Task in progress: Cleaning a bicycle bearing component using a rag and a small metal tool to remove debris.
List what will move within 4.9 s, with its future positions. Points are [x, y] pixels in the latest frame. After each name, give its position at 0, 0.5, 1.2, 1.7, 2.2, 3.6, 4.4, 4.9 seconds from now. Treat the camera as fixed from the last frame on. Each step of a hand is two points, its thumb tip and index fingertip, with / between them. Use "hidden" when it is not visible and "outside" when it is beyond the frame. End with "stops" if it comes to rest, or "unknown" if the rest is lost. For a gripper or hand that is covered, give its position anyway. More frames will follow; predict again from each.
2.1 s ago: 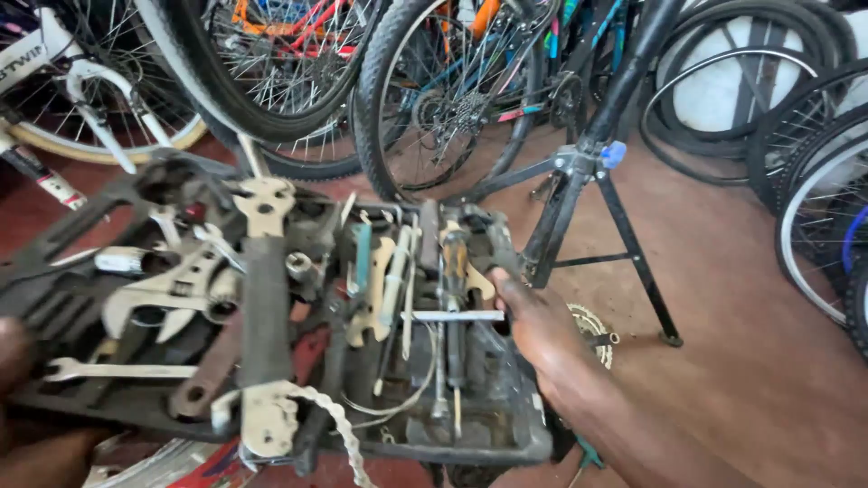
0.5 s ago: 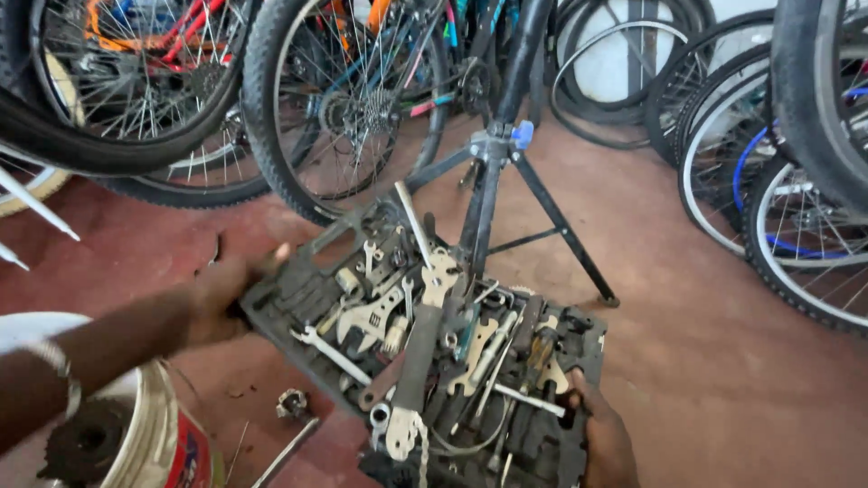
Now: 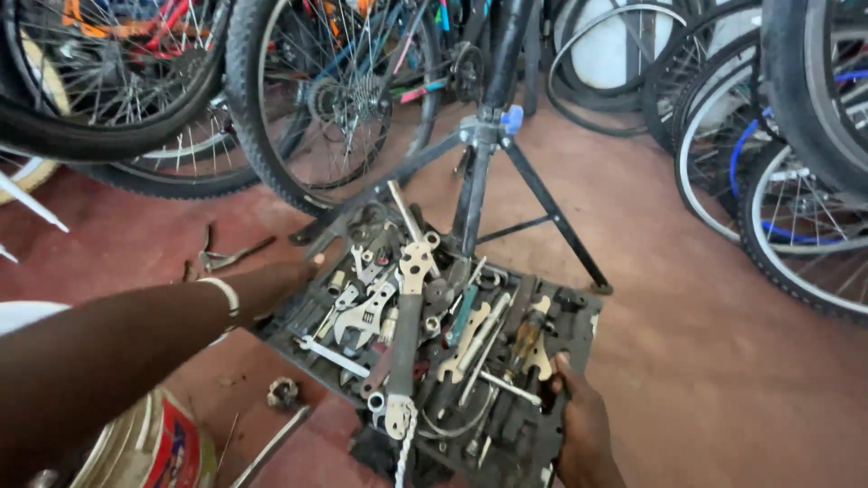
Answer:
black tool case with tools: [423, 339] [412, 389] [370, 446] [380, 453] [368, 453] stops
thin metal scraping tool: [480, 363] [462, 425] hidden hidden hidden [456, 327] [500, 373] [542, 383]
screwdriver with amber and black handle: [525, 339] [487, 446] outside outside hidden [527, 381] [545, 352] [580, 329]
bottom bracket sleeve with bearing cup: hidden hidden [503, 385] [503, 385] [503, 385] [503, 385] [497, 372] [515, 364]
left hand: [322, 259]/[319, 273] [302, 304]/[262, 352] [281, 352]/[231, 395] [290, 364]/[252, 405] [281, 355]/[257, 355] unknown
right hand: [567, 361]/[564, 396] [551, 415]/[554, 437] outside outside outside [456, 357]/[499, 355] [515, 388]/[512, 376] [526, 378]/[529, 365]

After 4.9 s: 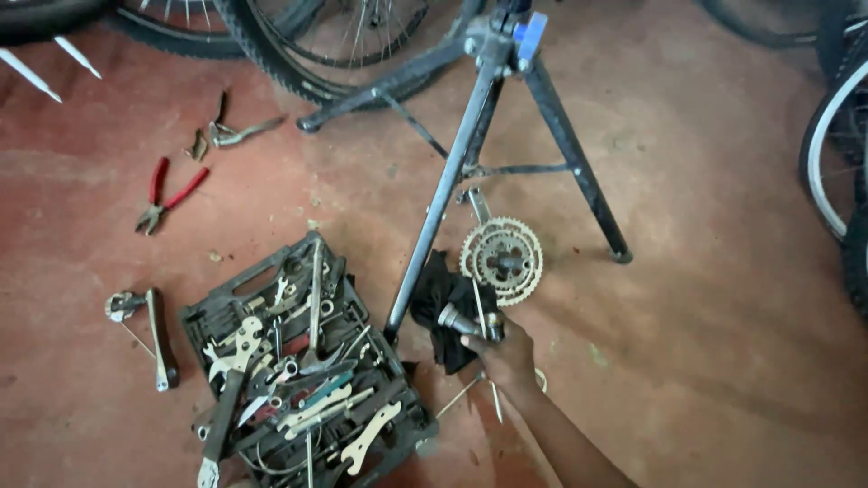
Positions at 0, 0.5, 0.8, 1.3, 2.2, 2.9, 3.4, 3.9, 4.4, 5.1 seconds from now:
thin metal scraping tool: [486, 346] [540, 351] [628, 448] outside [629, 407] hidden outside outside hidden hidden
screwdriver with amber and black handle: [494, 328] [587, 356] hidden outside outside stops
bottom bracket sleeve with bearing cup: [460, 323] [489, 320] [581, 402] outside outside hidden hidden hidden hidden hidden
threaded metal bearing cup: hidden hidden hidden [538, 478] outside hidden hidden hidden hidden hidden
right hand: [468, 338]/[481, 324] [511, 350]/[509, 330] [602, 410]/[564, 363] [623, 459]/[610, 448] [637, 392]/[620, 397] unknown

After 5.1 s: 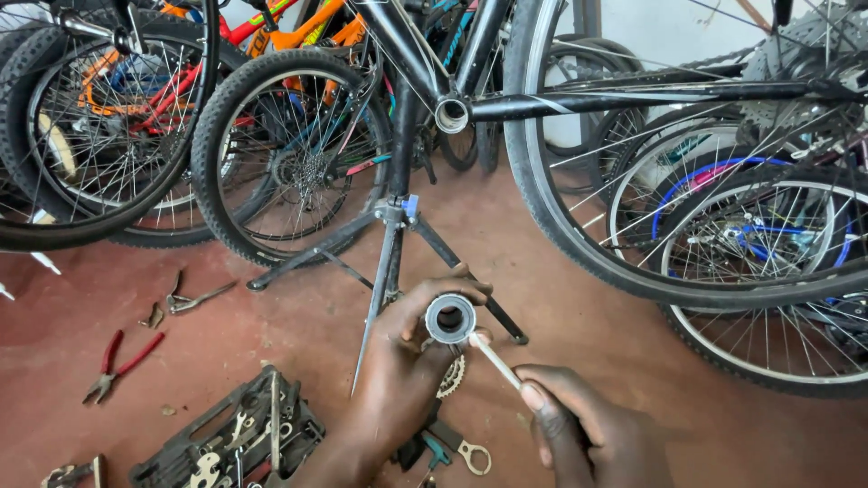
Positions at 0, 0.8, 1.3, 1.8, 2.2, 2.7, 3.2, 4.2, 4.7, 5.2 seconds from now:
thin metal scraping tool: [511, 377] [500, 389] [506, 382] [485, 388] [470, 385] [482, 385] [490, 383] [478, 371] [476, 376] [462, 381]
bottom bracket sleeve with bearing cup: [449, 323] [459, 335] [459, 319] [452, 330] [433, 324] [449, 332] [445, 341] [444, 342] [437, 358] [425, 363]
threaded metal bearing cup: [450, 319] [462, 331] [462, 316] [455, 325] [435, 321] [451, 329] [446, 338] [445, 339] [439, 355] [427, 360]
left hand: [481, 343]/[482, 306] [486, 348]/[482, 322] [460, 336]/[472, 325] [445, 295]/[476, 330] [409, 288]/[454, 324] [434, 288]/[464, 334] [432, 287]/[458, 342] [432, 291]/[440, 335] [440, 288]/[447, 361] [447, 299]/[443, 358]
right hand: [537, 404]/[518, 387] [521, 407]/[495, 408] [521, 384]/[491, 398] [499, 392]/[475, 402] [486, 388]/[458, 407] [497, 387]/[470, 400] [504, 380]/[481, 399] [502, 391]/[481, 404] [497, 393]/[485, 404] [482, 396]/[473, 414]

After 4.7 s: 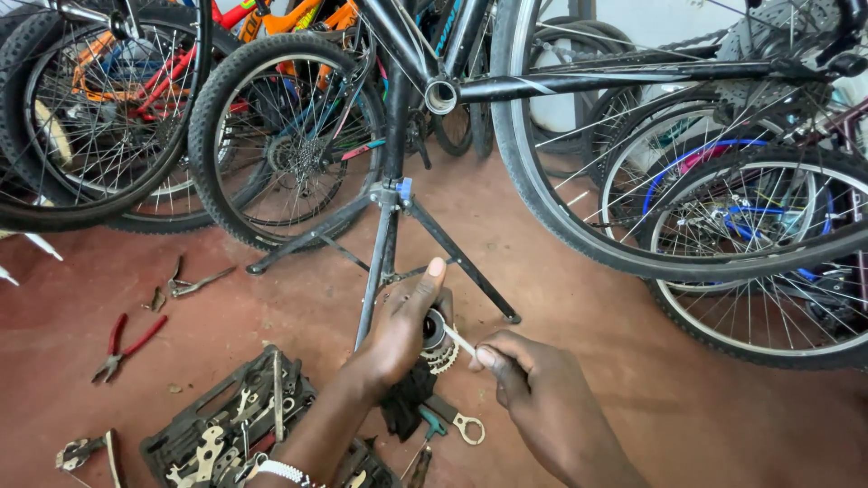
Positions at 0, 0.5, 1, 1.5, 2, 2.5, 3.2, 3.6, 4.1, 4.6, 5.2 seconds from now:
thin metal scraping tool: [468, 348] [454, 352] [479, 340] [468, 341] [480, 341] [469, 335] [521, 306] [540, 299] [545, 291] [540, 310] [528, 305]
bottom bracket sleeve with bearing cup: [430, 331] [419, 335] [442, 326] [424, 325] [443, 329] [439, 330] [469, 323] [474, 323] [465, 318] [462, 316] [460, 312]
threaded metal bearing cup: [431, 328] [420, 332] [443, 323] [426, 322] [444, 326] [441, 327] [473, 318] [499, 315] [499, 307] [500, 310] [495, 304]
left hand: [433, 263]/[440, 334] [439, 274]/[436, 331] [446, 273]/[440, 330] [428, 257]/[444, 329] [438, 264]/[450, 330] [439, 263]/[455, 333] [451, 267]/[484, 320] [511, 335]/[516, 322] [504, 338]/[512, 299] [504, 343]/[515, 298] [498, 332]/[512, 297]
right hand: [488, 364]/[476, 375] [473, 366]/[464, 383] [496, 352]/[487, 364] [485, 344]/[470, 366] [498, 353]/[489, 365] [485, 340]/[473, 362] [489, 322]/[498, 318] [521, 321]/[519, 308] [521, 315]/[522, 297] [521, 316]/[519, 298] [518, 316]/[514, 296]

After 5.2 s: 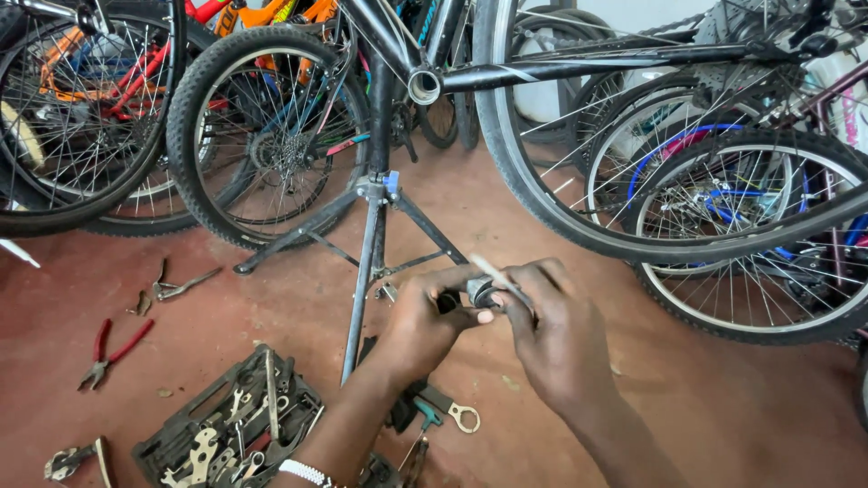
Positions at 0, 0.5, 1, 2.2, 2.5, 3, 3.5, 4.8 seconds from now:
thin metal scraping tool: [515, 291] [534, 285] [538, 278] [513, 299] [501, 301] [508, 306] [507, 311] [537, 320]
bottom bracket sleeve with bearing cup: [448, 301] [444, 294] [458, 310] [455, 338] [468, 339] [464, 339] [468, 349] [476, 339]
threaded metal bearing cup: [483, 291] [490, 280] [489, 281] [494, 275] [498, 273] [503, 278] [497, 282] [490, 277]
left hand: [486, 320]/[499, 284] [485, 305]/[485, 286] [488, 303]/[494, 292] [479, 288]/[489, 256] [483, 291]/[493, 278] [479, 287]/[492, 280] [477, 268]/[492, 295] [468, 250]/[491, 289]
right hand: [506, 303]/[501, 283] [515, 303]/[517, 285] [509, 300]/[517, 288] [496, 309]/[488, 293] [502, 315]/[491, 290] [498, 312]/[493, 292] [486, 320]/[487, 301] [484, 311]/[489, 291]

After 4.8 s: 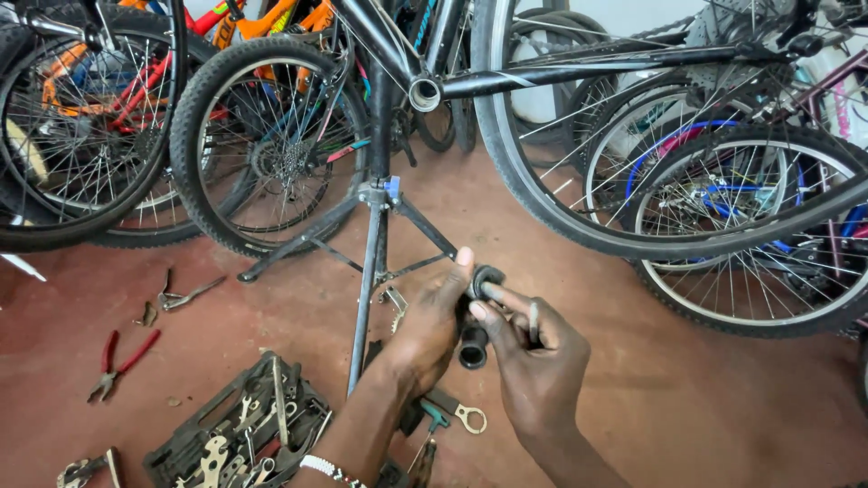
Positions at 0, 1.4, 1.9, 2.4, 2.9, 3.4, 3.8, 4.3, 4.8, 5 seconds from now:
thin metal scraping tool: [533, 324] [557, 312] [558, 315] [538, 337] [554, 317] [541, 318] [544, 315] [543, 297] [531, 297] [544, 301]
bottom bracket sleeve with bearing cup: [473, 344] [464, 343] [463, 314] [454, 307] [467, 364] [477, 358] [478, 347] stops
threaded metal bearing cup: [486, 282] [496, 285] [503, 288] [502, 279] [502, 284] [493, 281] [487, 288] [490, 286] [505, 288] [505, 289]
left hand: [463, 256]/[487, 294] [509, 316]/[491, 263] [514, 320]/[502, 271] [508, 310]/[487, 273] [497, 297]/[496, 294] [487, 299]/[493, 294] [467, 282]/[485, 295] [466, 274]/[483, 281] [499, 304]/[501, 287] [494, 297]/[497, 283]
right hand: [481, 316]/[485, 296] [522, 297]/[513, 274] [526, 294]/[511, 280] [533, 277]/[510, 294] [523, 292]/[512, 282] [510, 301]/[507, 287] [495, 304]/[506, 271] [502, 305]/[502, 274] [517, 303]/[514, 281] [515, 301]/[504, 288]

